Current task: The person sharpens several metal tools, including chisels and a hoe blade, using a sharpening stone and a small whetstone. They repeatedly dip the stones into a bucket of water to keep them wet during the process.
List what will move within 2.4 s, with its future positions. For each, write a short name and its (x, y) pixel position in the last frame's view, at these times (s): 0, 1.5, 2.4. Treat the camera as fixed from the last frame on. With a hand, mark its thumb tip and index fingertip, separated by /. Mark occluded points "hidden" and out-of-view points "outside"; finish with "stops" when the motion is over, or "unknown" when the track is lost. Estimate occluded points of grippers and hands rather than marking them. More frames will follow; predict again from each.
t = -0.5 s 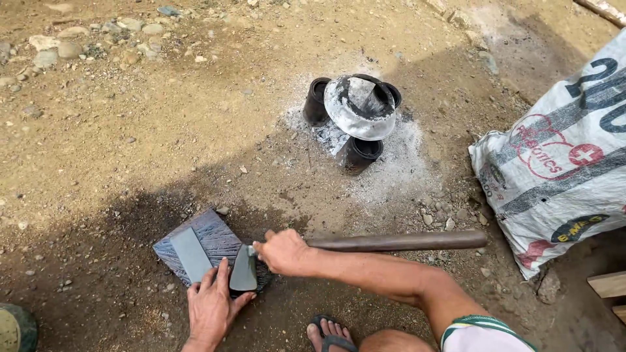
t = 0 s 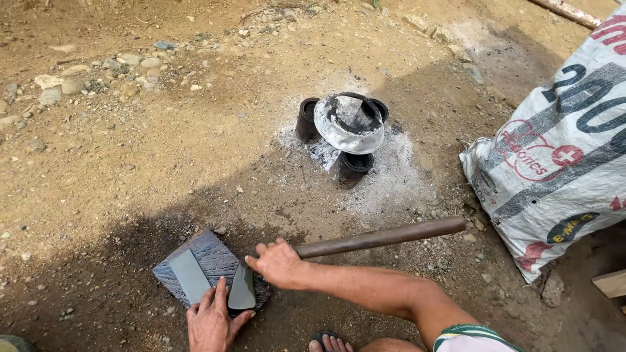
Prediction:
hoe with long wooden handle: (347, 243) (298, 331) (222, 307)
left hand: (250, 315)/(220, 274) (241, 317)/(236, 317) outside
right hand: (263, 268)/(251, 258) (255, 312)/(256, 326) (244, 211)/(239, 232)

